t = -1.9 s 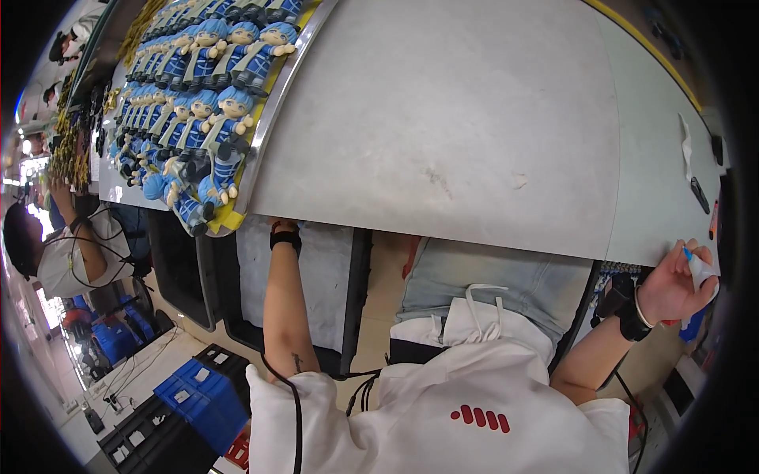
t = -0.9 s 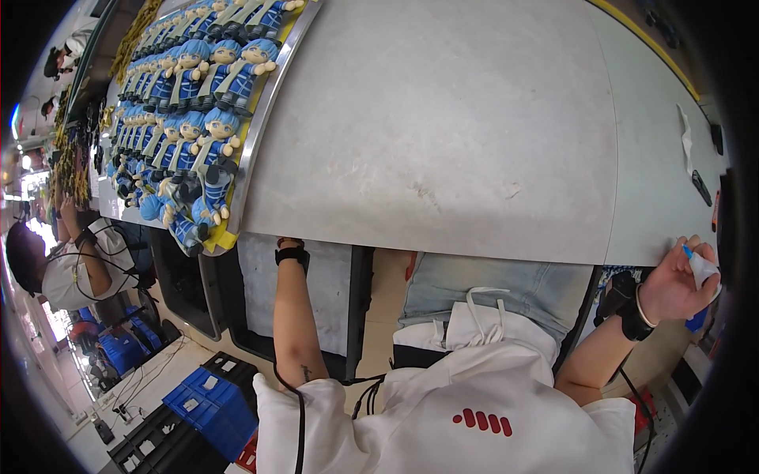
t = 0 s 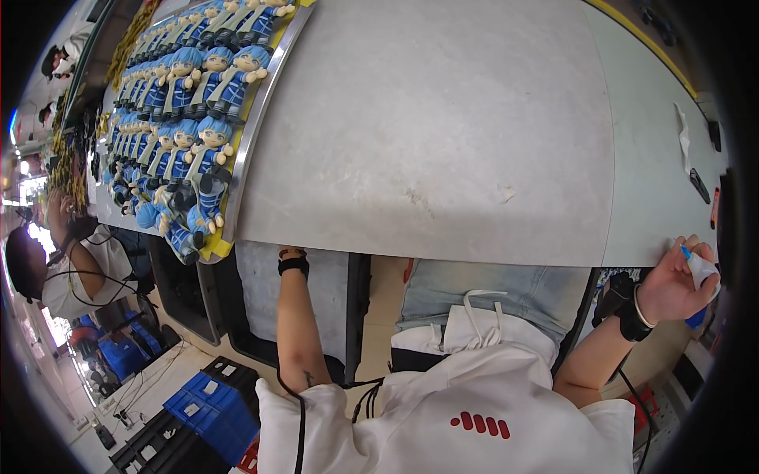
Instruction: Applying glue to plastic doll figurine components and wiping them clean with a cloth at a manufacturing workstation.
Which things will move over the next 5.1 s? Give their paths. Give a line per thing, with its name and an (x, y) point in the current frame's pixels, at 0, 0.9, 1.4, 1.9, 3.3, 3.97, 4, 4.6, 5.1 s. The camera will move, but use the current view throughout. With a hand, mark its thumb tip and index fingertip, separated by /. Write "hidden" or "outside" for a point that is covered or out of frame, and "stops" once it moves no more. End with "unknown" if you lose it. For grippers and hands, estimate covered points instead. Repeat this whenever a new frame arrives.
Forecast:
white glue bottle with blue nozzle: (700, 267) (699, 268) (697, 269) (698, 269) (694, 268) (693, 271) (694, 269) (686, 268) (682, 232)
left hand: (309, 221)/(298, 213) (324, 228)/(315, 221) (326, 228)/(316, 220) (307, 228)/(299, 221) (279, 217)/(269, 211) (283, 219)/(274, 210) (283, 218)/(274, 210) (305, 237)/(300, 232) (586, 327)/(619, 305)
right hand: (711, 279)/(702, 245) (710, 280)/(700, 246) (710, 282)/(699, 248) (710, 281)/(700, 246) (705, 282)/(699, 254) (706, 283)/(700, 253) (706, 284)/(699, 249) (697, 278)/(685, 247) (680, 230)/(690, 208)

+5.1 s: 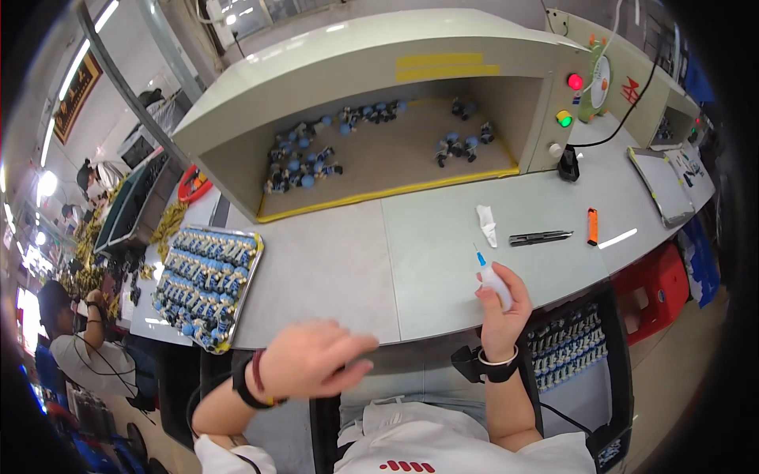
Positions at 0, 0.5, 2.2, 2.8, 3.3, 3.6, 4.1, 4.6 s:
white glue bottle with blue nozzle: (495, 286) (523, 275) (497, 307) (467, 324) (454, 322) (455, 315) (488, 315) (489, 316)
blue doll figurine with gray cape: (442, 152) (439, 153) (401, 320) (395, 321) (398, 321) (396, 320) (399, 313) (403, 319)
left hand: (357, 356)/(363, 339) (427, 160)/(446, 154) (390, 349)/(417, 313) (404, 333)/(410, 312) (398, 337)/(411, 314) (398, 336)/(409, 315) (392, 331)/(411, 314) (392, 345)/(413, 314)
right hand: (487, 287)/(497, 266) (516, 278)/(524, 262) (510, 312)/(496, 298) (471, 343)/(463, 321) (456, 345)/(443, 315) (456, 329)/(444, 313) (512, 321)/(482, 308) (511, 319)/(484, 311)

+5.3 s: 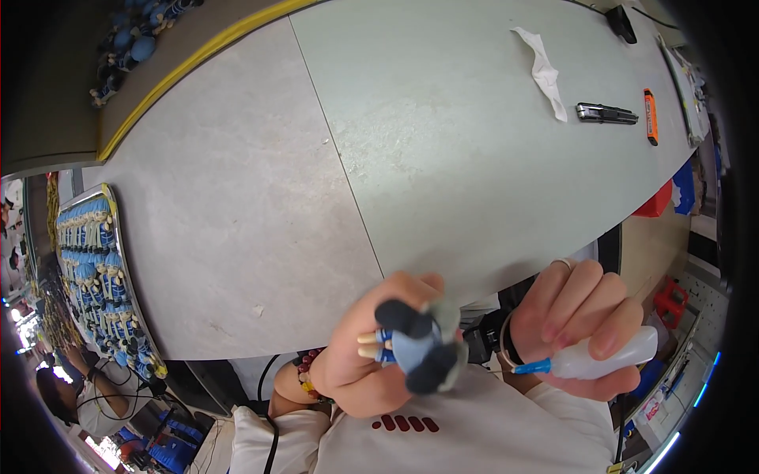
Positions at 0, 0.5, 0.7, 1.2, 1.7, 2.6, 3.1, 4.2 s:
white glue bottle with blue nozzle: (598, 355) (559, 378) (548, 382) (586, 388) (611, 377) (608, 368) (610, 367) (587, 381)
blue doll figurine with gray cape: (419, 344) (430, 348) (439, 344) (448, 344) (435, 336) (446, 339) (460, 327) (360, 359)
left hand: (422, 369)/(435, 323) (435, 351)/(434, 312) (456, 347)/(434, 314) (443, 348)/(443, 308) (459, 366)/(451, 327) (469, 374)/(456, 323) (471, 378)/(468, 316) (380, 377)/(389, 339)
right hand: (631, 387)/(598, 352) (548, 420)/(534, 363) (525, 442)/(513, 354) (567, 445)/(561, 376) (624, 419)/(612, 375) (632, 405)/(602, 367) (631, 402)/(607, 363) (580, 399)/(560, 359)

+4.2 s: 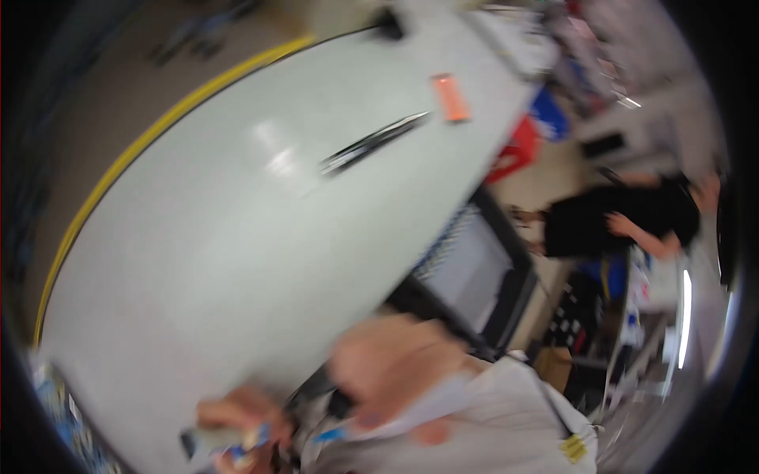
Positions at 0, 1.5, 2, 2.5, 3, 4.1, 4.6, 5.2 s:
white glue bottle with blue nozzle: (401, 414) (400, 375) (370, 360) (277, 293) (327, 227) (314, 232) (310, 312) (383, 414)
blue doll figurine with gray cape: (223, 443) hidden hidden hidden (261, 342) (231, 300) (203, 412) (217, 423)
left hand: (238, 452)/(241, 426) (255, 460)/(240, 426) (255, 460)/(252, 423) (261, 456)/(261, 421) (279, 368)/(294, 347) (264, 326)/(272, 307) (225, 428)/(237, 395) (231, 427)/(250, 397)
right hand: (403, 429)/(349, 408) (351, 432)/(324, 414) (339, 395)/(309, 379) (266, 316)/(259, 246) (337, 226)/(322, 180) (318, 233)/(303, 184) (306, 330)/(300, 262) (409, 459)/(360, 413)

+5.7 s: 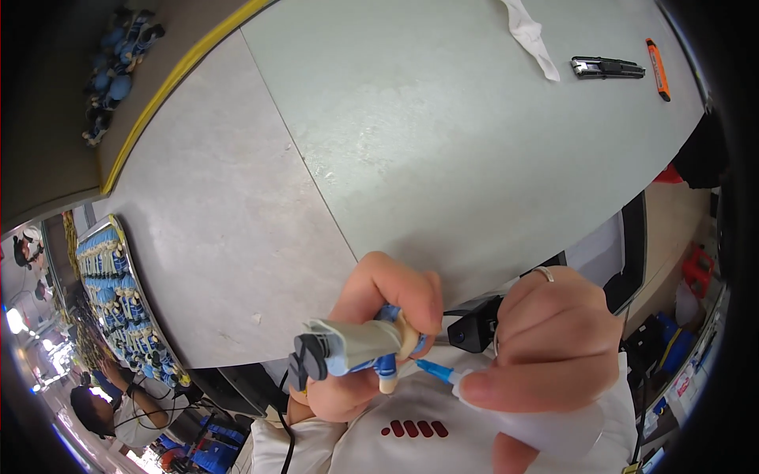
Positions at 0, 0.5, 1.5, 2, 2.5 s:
white glue bottle with blue nozzle: (528, 411) (526, 412) (664, 233) (660, 237) (657, 241)
blue doll figurine with gray cape: (359, 346) (369, 346) (383, 332) (382, 343) (380, 346)
left hand: (395, 365)/(418, 314) (408, 370)/(416, 306) (452, 384)/(422, 324) (463, 377)/(429, 343) (454, 378)/(419, 343)
right hand: outside/(480, 397) (489, 455)/(485, 396) (699, 245)/(659, 202) (696, 243)/(653, 215) (696, 246)/(652, 222)

